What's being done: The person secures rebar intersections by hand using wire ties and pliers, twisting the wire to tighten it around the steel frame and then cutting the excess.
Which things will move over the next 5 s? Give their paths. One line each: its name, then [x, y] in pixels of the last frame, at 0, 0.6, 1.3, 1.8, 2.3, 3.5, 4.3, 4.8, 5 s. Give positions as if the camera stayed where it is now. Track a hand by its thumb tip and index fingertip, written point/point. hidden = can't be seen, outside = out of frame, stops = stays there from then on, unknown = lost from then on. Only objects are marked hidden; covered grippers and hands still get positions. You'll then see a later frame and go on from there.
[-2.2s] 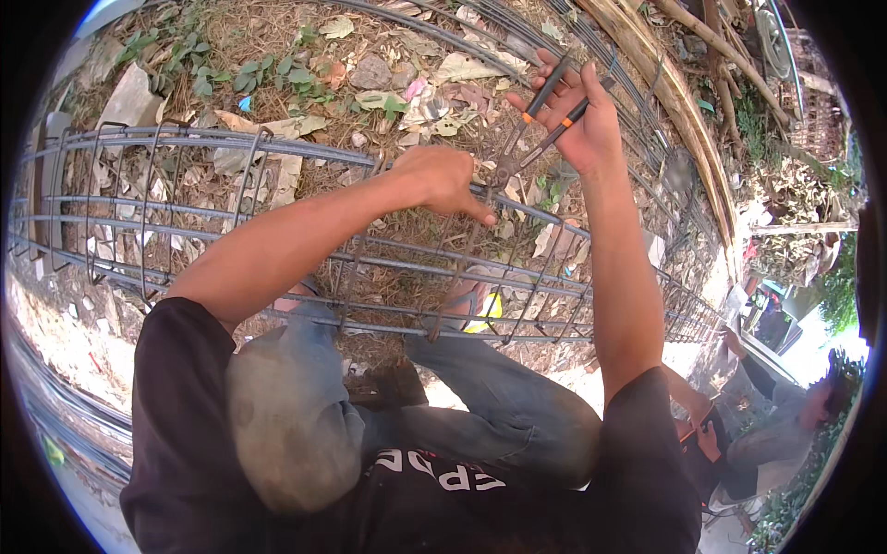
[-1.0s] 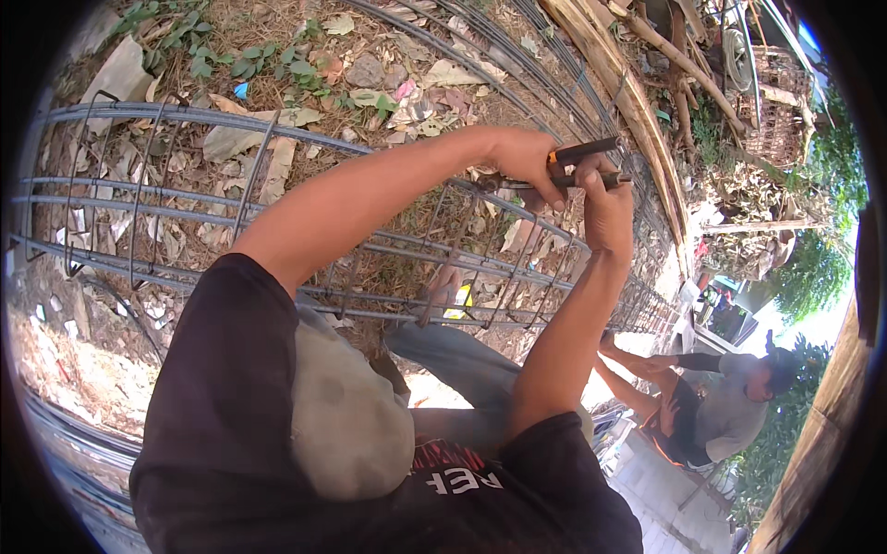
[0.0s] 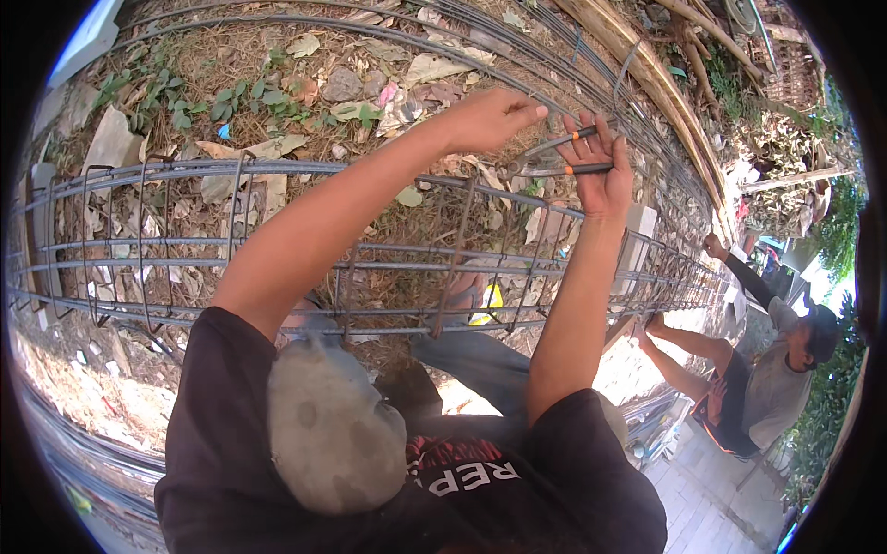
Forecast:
pliers with black and orange handles: [560, 154] [533, 144] [540, 178] [546, 221] [555, 174] [531, 187] [540, 207] [525, 228] [508, 254]
left hand: [546, 119]/[530, 121] [531, 112]/[515, 122] [465, 220]/[412, 196] [463, 219]/[420, 190] [541, 192]/[515, 184] [485, 226]/[446, 197] stops
right hand: [627, 139]/[595, 116] [601, 111]/[559, 102] [575, 139]/[554, 149] [601, 198]/[578, 196] [559, 192]/[641, 120] [582, 190]/[597, 175] [588, 228]/[575, 209] [548, 263]/[561, 249] [519, 297]/[542, 267]

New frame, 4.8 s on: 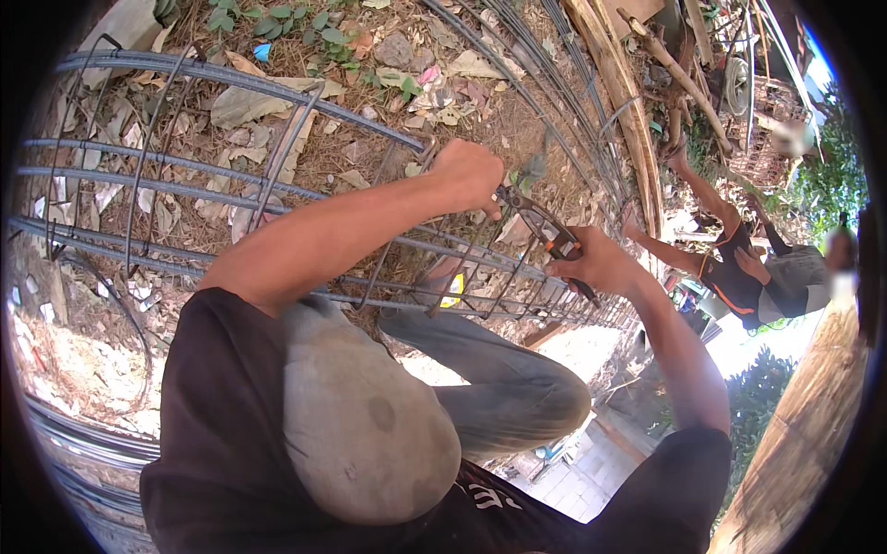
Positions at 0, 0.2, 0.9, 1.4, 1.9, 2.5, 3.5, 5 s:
pliers with black and orange handles: [549, 235] [521, 253] [570, 243] [554, 261] [555, 270] [553, 271] [553, 271] hidden
left hand: [496, 222]/[468, 193] [497, 221]/[468, 192] [492, 222]/[466, 191] [503, 208]/[456, 179] [492, 168]/[447, 166] [484, 133]/[461, 104] [151, 255]/[197, 143] [81, 319]/[110, 322]
right hand: [550, 267]/[558, 258] [513, 290]/[534, 269] [577, 244]/[573, 223] [563, 278]/[564, 258] [550, 276]/[550, 260] [562, 248]/[566, 232] [419, 340]/[419, 332] [610, 347]/[608, 330]

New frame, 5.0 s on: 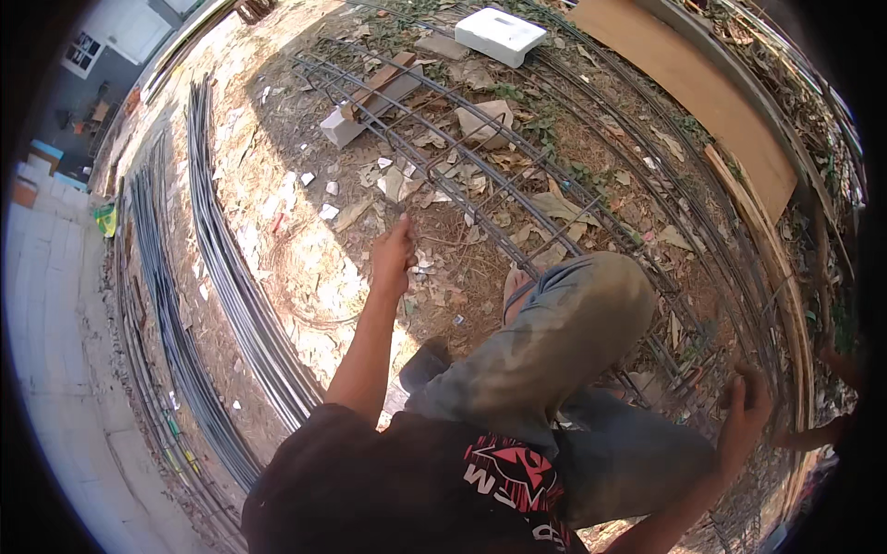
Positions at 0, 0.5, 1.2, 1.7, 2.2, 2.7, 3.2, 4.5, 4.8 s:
short brown wooden block: [383, 79] [383, 79] [383, 79] [383, 79] [377, 90] [370, 93] [374, 85] stops
left hand: [399, 216]/[414, 236] [437, 181]/[453, 188] [326, 230]/[350, 220] [320, 167]/[329, 171] [348, 119]/[356, 137] [330, 118]/[327, 134] [348, 106]/[339, 123] [379, 90]/[383, 91] [320, 115]/[322, 130]
right hand: [741, 377]/[740, 367] [727, 375]/[727, 366] [703, 297]/[700, 277] [643, 264]/[644, 248] [494, 161]/[491, 154] [493, 146]/[492, 143] [423, 64]/[417, 54] [412, 71]/[401, 58] [422, 59]/[424, 53]

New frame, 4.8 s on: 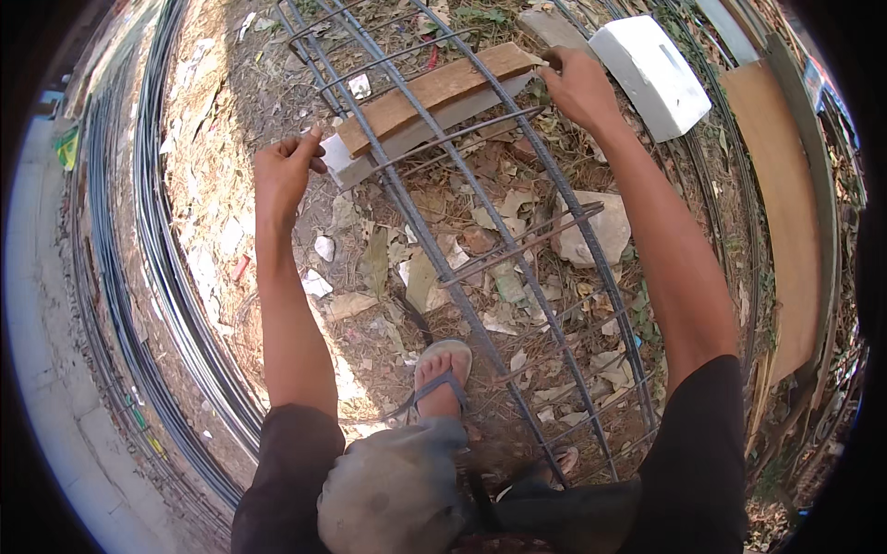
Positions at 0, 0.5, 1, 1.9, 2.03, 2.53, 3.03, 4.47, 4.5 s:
long steel rebar cage: [596, 422] [588, 411] [584, 402] [590, 423] [593, 428] [594, 439] [613, 468] stops
left hand: [320, 130]/[321, 153] [383, 143]/[377, 165] [375, 148]/[373, 170] [361, 142]/[364, 157] [363, 142]/[364, 159] [357, 132]/[355, 151] [345, 125]/[352, 133] [593, 377]/[574, 367] [592, 376]/[574, 366]
right hand: [544, 69]/[547, 54] [488, 216]/[504, 204] [549, 176]/[566, 172] [595, 187]/[577, 242] [596, 182]/[589, 236] [597, 174]/[582, 229] [668, 364]/[678, 356] [641, 418]/[657, 410] [642, 416]/[659, 408]

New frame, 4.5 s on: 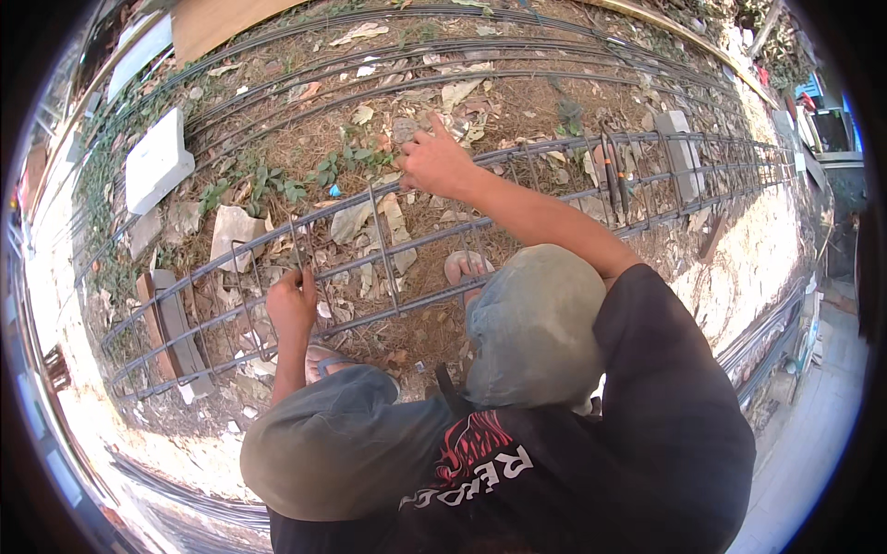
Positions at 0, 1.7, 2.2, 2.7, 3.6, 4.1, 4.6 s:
thin tie wire: hidden [94, 461] hidden hidden [622, 201] [573, 223] [582, 228]
right hand: [407, 187]/[410, 161] [502, 231]/[476, 173] [545, 325]/[526, 307] [654, 208]/[652, 195] [670, 184]/[674, 168] [594, 232]/[587, 226] [598, 232]/[596, 222]

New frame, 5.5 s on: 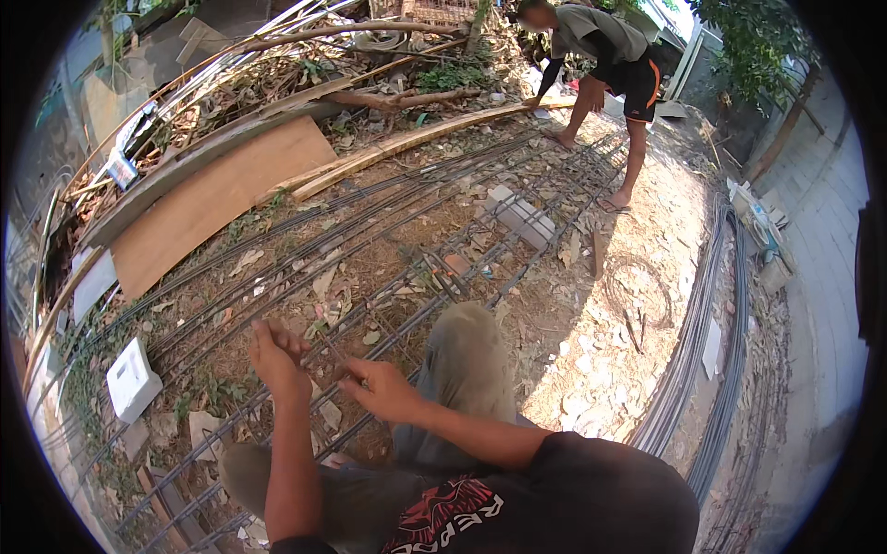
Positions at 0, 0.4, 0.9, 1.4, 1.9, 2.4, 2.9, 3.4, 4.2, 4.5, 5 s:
thin tie wire: [316, 360] [312, 368] [303, 369] [341, 356] [319, 372] [351, 317] [342, 320] [349, 326] [331, 318] [238, 416] [262, 445]
left hand: [254, 319]/[277, 328] [251, 317]/[269, 333] [256, 315]/[270, 319] [318, 323]/[344, 331] [275, 318]/[300, 323] [347, 329]/[362, 349] [345, 327]/[361, 344] [344, 325]/[365, 351] [316, 311]/[338, 331] [127, 348]/[148, 356] [107, 404]/[114, 411]
right hand: [344, 382]/[339, 371] [344, 387]/[342, 377] [326, 390]/[327, 389] [346, 371]/[341, 373] [336, 399]/[343, 397] [354, 307]/[350, 298] [358, 312]/[352, 308] [357, 327]/[342, 313] [335, 326]/[326, 315] [317, 455]/[320, 453] [403, 436]/[398, 430]

